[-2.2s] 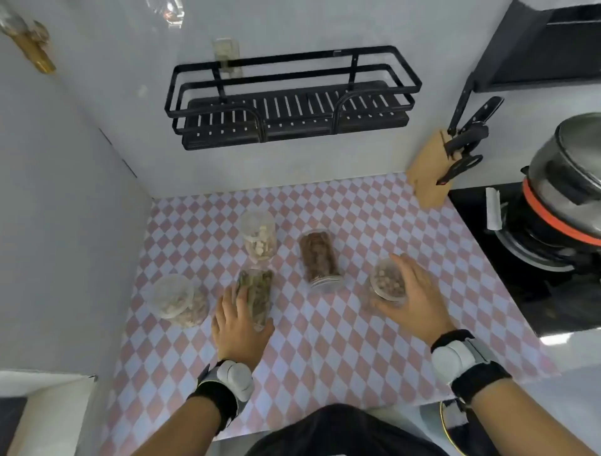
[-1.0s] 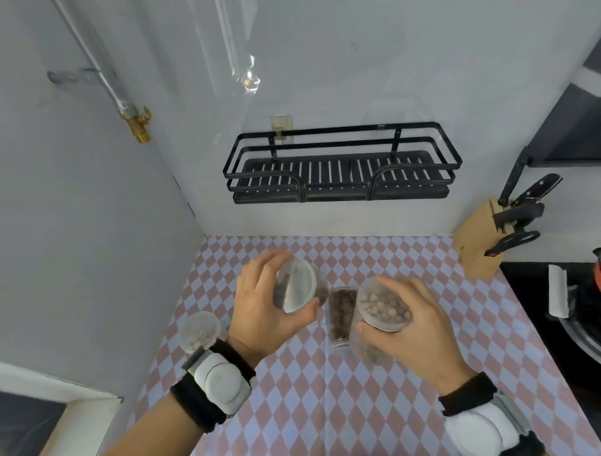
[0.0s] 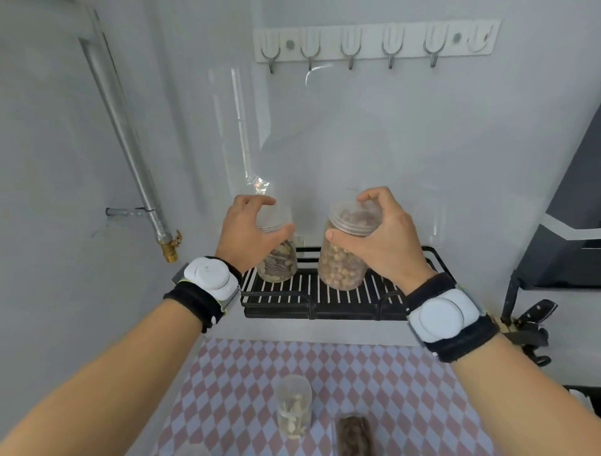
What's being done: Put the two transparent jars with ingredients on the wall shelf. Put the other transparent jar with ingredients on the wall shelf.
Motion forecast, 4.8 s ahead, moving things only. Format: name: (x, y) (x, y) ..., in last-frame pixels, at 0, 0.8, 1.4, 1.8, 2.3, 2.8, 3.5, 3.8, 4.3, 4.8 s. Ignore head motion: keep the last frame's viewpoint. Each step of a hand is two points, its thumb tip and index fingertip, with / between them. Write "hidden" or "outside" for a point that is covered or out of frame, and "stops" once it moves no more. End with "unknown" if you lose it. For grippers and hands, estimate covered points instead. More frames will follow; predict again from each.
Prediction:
clear jar of green bay leaves: (276, 248) (270, 265) (274, 258) (266, 263) stops
clear jar of round tan spices: (347, 246) (312, 257) stops
clear jar of dark brown spices: (355, 435) (355, 435) (355, 435) (355, 435) (355, 435) (358, 451) (376, 390) (378, 309) (369, 235) (357, 255)
left hand: (292, 226)/(276, 202) (282, 251)/(271, 229) (285, 261)/(267, 227) (320, 350)/(309, 309) (325, 424)/(307, 374) (327, 432)/(317, 383) (387, 435)/(374, 365) (395, 351)/(374, 284) (351, 267)/(333, 215) (311, 247)/(314, 231)
right hand: (328, 235)/(356, 202) (291, 249)/(310, 221) (298, 253)/(317, 218) (355, 324)/(360, 300) outside/(371, 412) outside/(363, 439) (362, 403)/(388, 360) (366, 320)/(388, 278) (352, 212)/(374, 192) (338, 236)/(358, 218)

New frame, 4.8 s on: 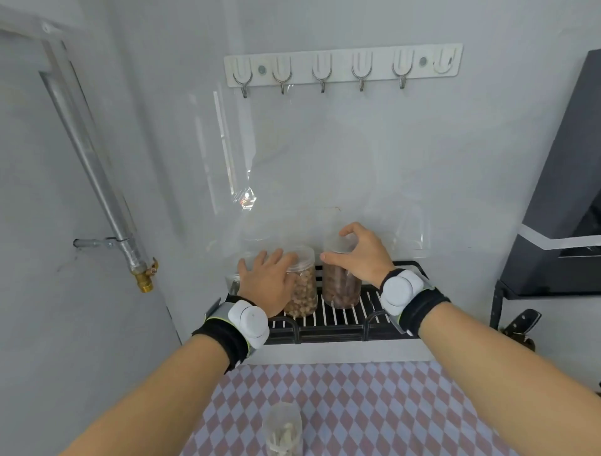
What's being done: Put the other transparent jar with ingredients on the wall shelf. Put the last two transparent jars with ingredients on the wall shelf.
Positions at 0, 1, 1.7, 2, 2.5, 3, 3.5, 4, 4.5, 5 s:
clear jar of dark brown spices: (341, 275) (327, 285) stops
clear jar of small beige pieces: outside outside outside outside outside outside (323, 436) (387, 298) (386, 257) (378, 276)
clear jar of white slices: (284, 431) (284, 431) (272, 440) (274, 437) (275, 443) outside (383, 415) (434, 293) (423, 263) (415, 279)
left hand: (293, 270)/(296, 253) (283, 377)/(275, 336) outside outside outside outside (336, 430)/(310, 384) (396, 291)/(366, 250) (398, 254)/(375, 224) (392, 265)/(368, 247)
right hand: (320, 258)/(339, 238) (330, 345)/(329, 323) outside/(270, 409) outside/(267, 410) (267, 453)/(273, 409) outside/(317, 425) (370, 425)/(381, 372) (417, 281)/(430, 253) (404, 249)/(418, 231) (397, 269)/(409, 252)

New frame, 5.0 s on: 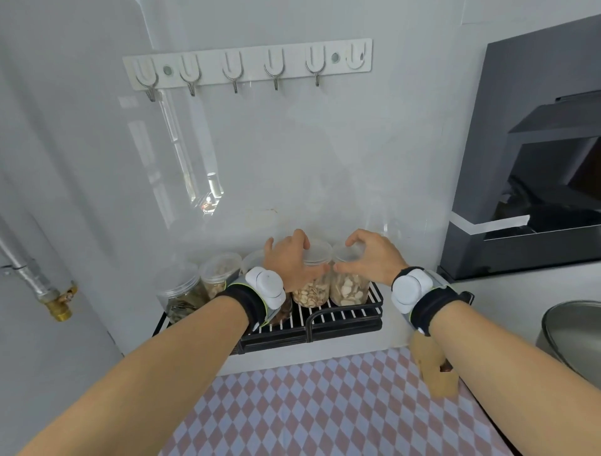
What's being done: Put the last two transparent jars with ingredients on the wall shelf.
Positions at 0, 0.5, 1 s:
clear jar of small beige pieces: (313, 277) (311, 288) (306, 290)
clear jar of white slices: (350, 276) (349, 282) (339, 295)
left hand: (329, 263)/(305, 247) (325, 278)/(304, 254) (218, 265)/(200, 258)
right hand: (332, 268)/(346, 248) (335, 275)/(341, 253) (297, 277)/(298, 258)

